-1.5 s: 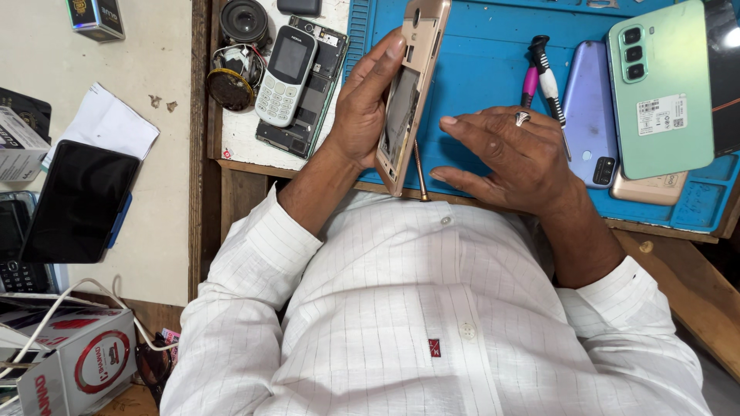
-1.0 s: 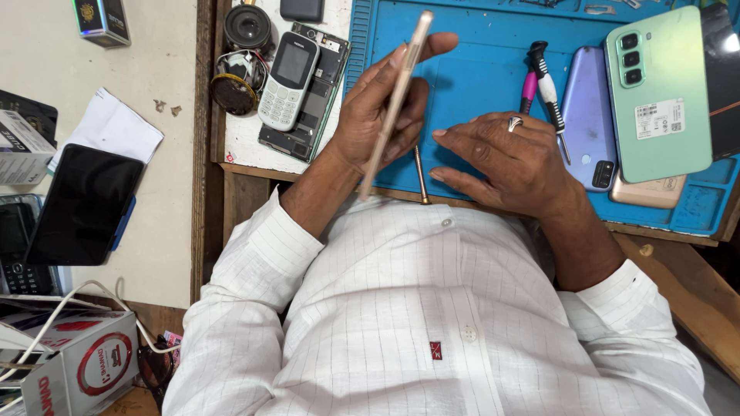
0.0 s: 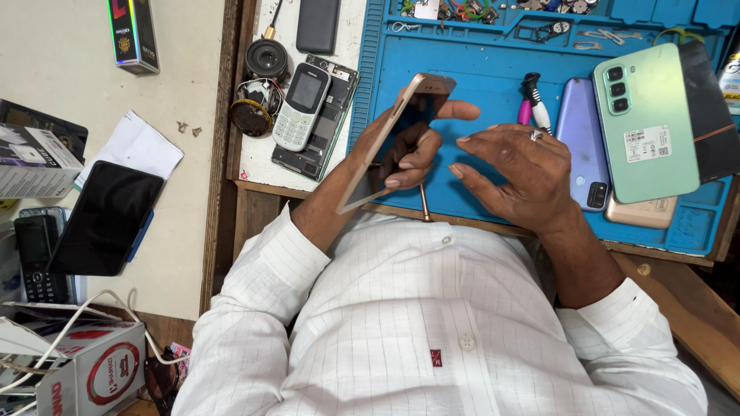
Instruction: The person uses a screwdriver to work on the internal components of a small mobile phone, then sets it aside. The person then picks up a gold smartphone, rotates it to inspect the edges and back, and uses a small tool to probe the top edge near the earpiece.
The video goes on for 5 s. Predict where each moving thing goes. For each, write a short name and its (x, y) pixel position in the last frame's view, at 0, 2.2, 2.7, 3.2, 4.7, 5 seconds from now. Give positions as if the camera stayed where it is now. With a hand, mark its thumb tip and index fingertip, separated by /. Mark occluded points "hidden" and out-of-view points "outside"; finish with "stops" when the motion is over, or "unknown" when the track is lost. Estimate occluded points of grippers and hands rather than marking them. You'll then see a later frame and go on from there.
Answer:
gold smartphone with open back: (395, 141) (463, 82) (484, 74) (473, 87) (431, 113) (429, 108)
right hand: (452, 167)/(464, 145) (478, 126)/(496, 70) (518, 113)/(527, 58) (487, 139)/(503, 86) (427, 190)/(435, 160) (428, 190)/(440, 161)

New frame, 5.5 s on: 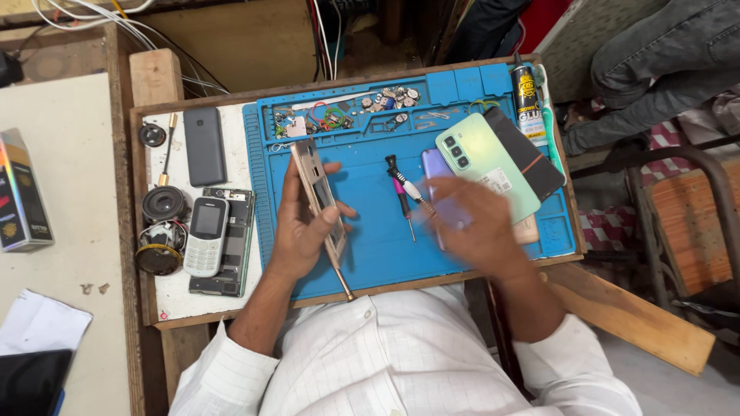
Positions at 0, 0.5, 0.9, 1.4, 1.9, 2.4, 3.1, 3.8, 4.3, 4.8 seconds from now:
gold smartphone with open back: (319, 201) (309, 192) (312, 191) (312, 190) (305, 190) (305, 190) (303, 190) (296, 192) (317, 191) (333, 199)
black Vivo phone with rubber band: (527, 154) (525, 152) (496, 158) (466, 165) (450, 168) (490, 155) (481, 150) stops
mint green smartphone: (487, 165) (487, 165) (461, 187) (453, 194) stops
left hand: (332, 209)/(302, 148) (315, 189)/(301, 146) (319, 191)/(300, 147) (324, 192)/(299, 146) (320, 193)/(291, 146) (320, 193)/(290, 146) (314, 192)/(291, 148) (275, 196)/(291, 148) (314, 220)/(320, 159) (335, 223)/(336, 163)
right hand: (428, 215)/(435, 189) (529, 192)/(553, 161) (514, 182)/(524, 171) (482, 192)/(482, 192) (456, 221)/(483, 157) (492, 180)/(499, 163) (506, 185)/(498, 153) (358, 257)/(355, 219) (343, 255)/(337, 234) (340, 264)/(342, 241)

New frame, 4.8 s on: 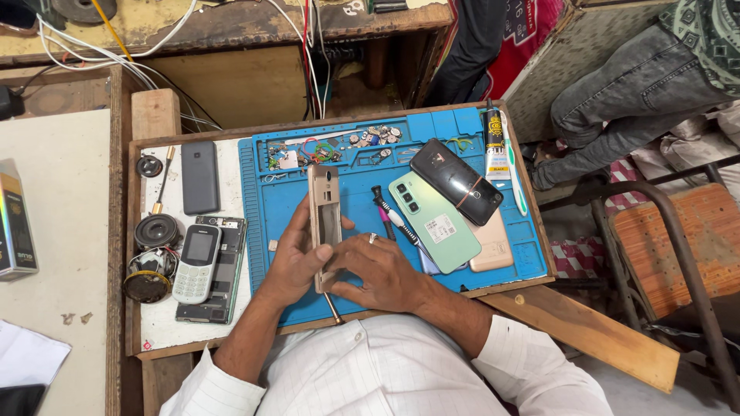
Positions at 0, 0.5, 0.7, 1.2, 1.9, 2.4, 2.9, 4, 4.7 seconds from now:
gold smartphone with open back: (325, 226) (322, 222) (332, 225) (296, 201) (276, 195) (259, 200) (294, 196) (264, 197) (267, 199)
slim rose-gold screwdriver: (332, 307) (332, 307) (332, 307) (332, 307) (332, 307) (325, 275) (328, 268) (346, 275) (334, 289)
left hand: (327, 248)/(327, 193) (327, 241)/(331, 200) (331, 241)/(333, 194) (250, 207)/(313, 185) (231, 206)/(295, 176) (234, 214)/(273, 182) (291, 204)/(263, 171) (269, 203)/(259, 179) (255, 203)/(257, 178)
right hand: (331, 290)/(333, 267) (327, 285)/(328, 266) (328, 287)/(329, 270) (330, 269)/(333, 261) (326, 320)/(340, 286) (343, 290)/(335, 290) (343, 282)/(338, 275) (344, 268)/(347, 251) (348, 306)/(338, 303)

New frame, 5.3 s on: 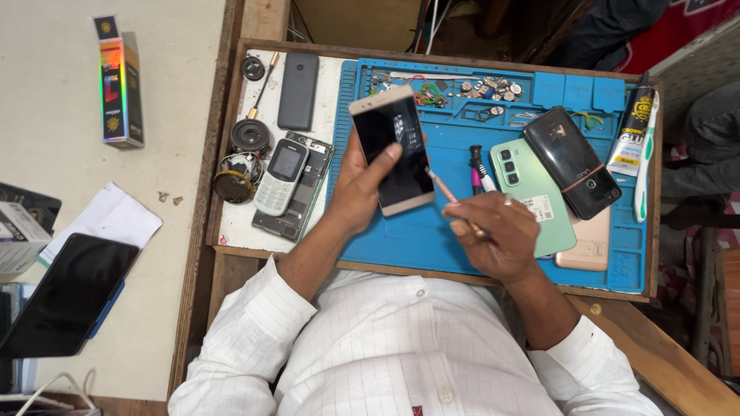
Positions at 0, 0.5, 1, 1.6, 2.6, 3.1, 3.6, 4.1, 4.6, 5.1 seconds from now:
gold smartphone with open back: (392, 150) (423, 183) (423, 185) (424, 184) (425, 188) (425, 189) (425, 190) (426, 191) (425, 188) (423, 186)
slim rose-gold screwdriver: (454, 202) (459, 188) (456, 189) (469, 191) (468, 194) (470, 196) (466, 198) (470, 199) (475, 193) (480, 188)
left hand: (395, 151)/(387, 112) (422, 186)/(430, 152) (422, 188)/(430, 159) (422, 191)/(432, 165) stops
right hand: (445, 218)/(449, 206) (455, 211)/(456, 189) (455, 213)/(455, 191) (466, 205)/(471, 188) (471, 206)/(472, 194) (473, 207)/(474, 197) (469, 211)/(469, 198) (474, 213)/(474, 199) (479, 205)/(478, 191) (484, 197)/(483, 187)

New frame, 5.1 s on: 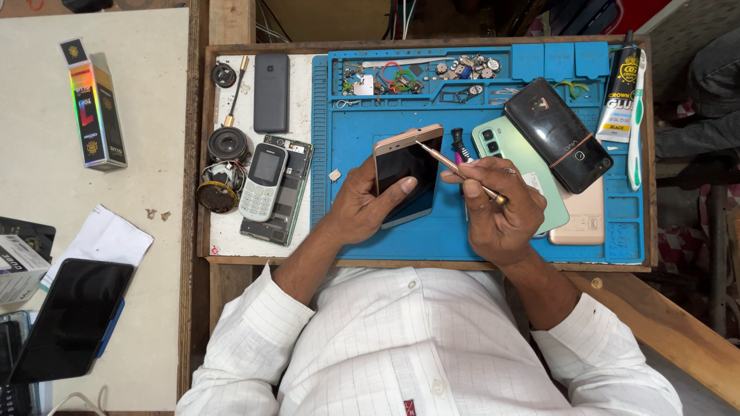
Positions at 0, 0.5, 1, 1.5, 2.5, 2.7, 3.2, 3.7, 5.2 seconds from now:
gold smartphone with open back: (406, 176) (374, 157) (371, 159) (385, 172) (386, 180) (384, 181) (387, 191) (402, 189) (411, 166)
slim rose-gold screwdriver: (460, 172) (475, 153) (427, 164) (442, 203) (448, 208) (447, 208) (445, 211) hidden (458, 197)
left hand: (409, 185)/(412, 148) (377, 154)/(382, 124) (365, 146)/(373, 125) (367, 148)/(370, 123) (363, 145)/(367, 126) (360, 139)/(366, 128) (346, 134)/(375, 136) (344, 133)/(383, 130) (369, 157)/(386, 142)
right hand: (465, 181)/(464, 171) (469, 178)/(464, 164) (417, 194)/(419, 167) (420, 204)/(420, 194) (423, 205)/(422, 196) (421, 206)/(421, 197) (421, 210)/(419, 204) (439, 198)/(431, 194) (442, 196)/(435, 183)

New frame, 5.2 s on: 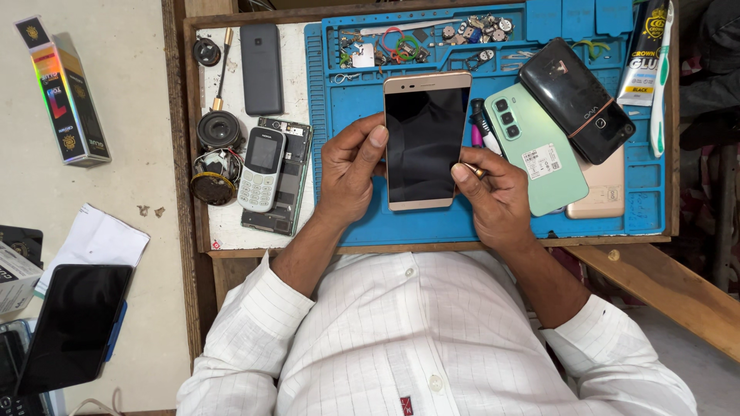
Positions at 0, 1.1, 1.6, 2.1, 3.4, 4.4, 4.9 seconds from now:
gold smartphone with open back: (424, 141) (359, 63) (347, 81) (313, 73) (337, 112) (354, 73) (398, 96)
slim rose-gold screwdriver: (475, 171) (445, 173) (432, 180) (441, 200) (434, 206) (437, 197) (446, 188)
left hand: (380, 134)/(396, 116) (326, 123)/(351, 102) (314, 139)/(340, 105) (291, 133)/(317, 98) (316, 182)/(328, 136) (305, 167)/(336, 115) (335, 187)/(346, 127)
right hand: (458, 171)/(450, 157) (432, 180)/(426, 155) (427, 194)/(415, 173) (415, 202)/(413, 194) (408, 201)/(402, 191) (412, 197)/(401, 174) (420, 184)/(419, 181)

